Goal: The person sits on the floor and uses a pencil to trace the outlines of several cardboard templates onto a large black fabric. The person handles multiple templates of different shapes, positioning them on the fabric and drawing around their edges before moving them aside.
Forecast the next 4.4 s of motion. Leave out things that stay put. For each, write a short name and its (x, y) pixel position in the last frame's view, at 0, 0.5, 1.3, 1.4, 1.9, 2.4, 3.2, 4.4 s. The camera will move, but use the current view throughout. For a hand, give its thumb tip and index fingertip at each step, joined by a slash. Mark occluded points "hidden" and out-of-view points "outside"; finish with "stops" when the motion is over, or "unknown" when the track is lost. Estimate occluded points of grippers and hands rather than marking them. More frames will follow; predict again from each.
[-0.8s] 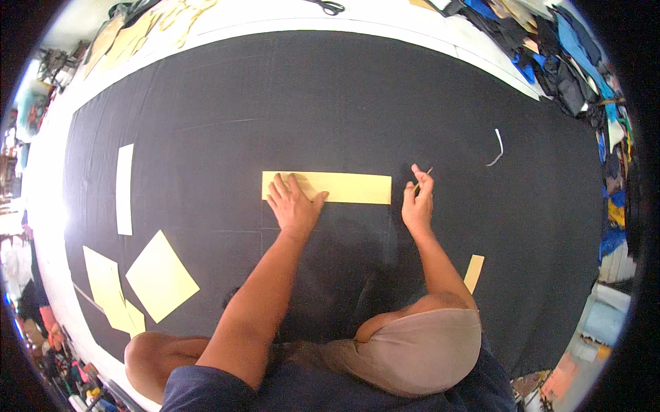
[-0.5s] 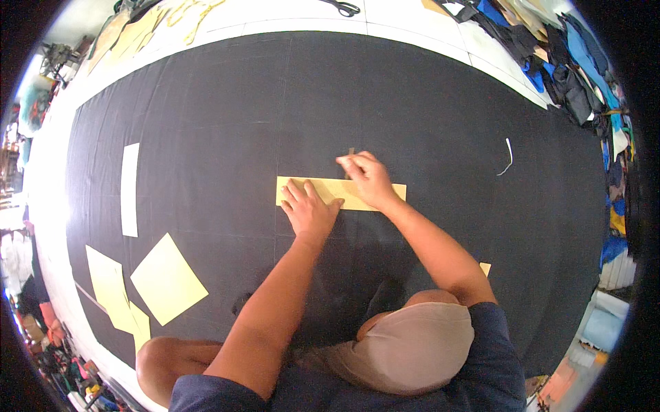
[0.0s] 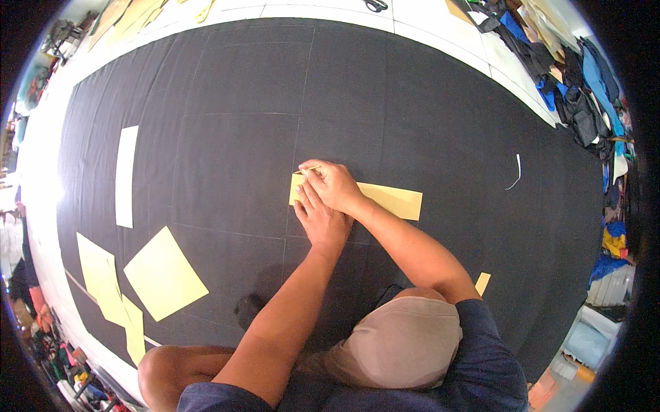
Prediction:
thin yellow pencil: (308, 170) (367, 184) (407, 191) (404, 190) (427, 195) (416, 207) (434, 225) (443, 229)
right hand: (308, 170)/(302, 166) (362, 186)/(359, 180) (405, 191)/(404, 186) (403, 190)/(402, 186) (426, 193)/(426, 192) (412, 211)/(415, 204) (431, 228)/(432, 223) (445, 225)/(437, 221)

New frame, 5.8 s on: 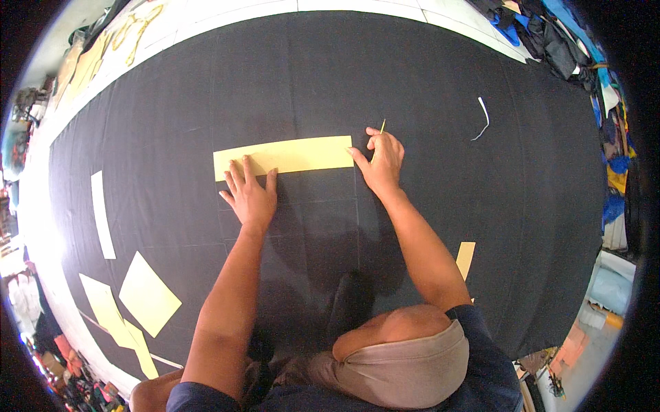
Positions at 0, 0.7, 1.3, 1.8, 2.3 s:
right hand: (351, 151)/(370, 145) (358, 149)/(375, 147) (358, 150)/(374, 148) (352, 150)/(371, 145) (362, 143)/(375, 131)

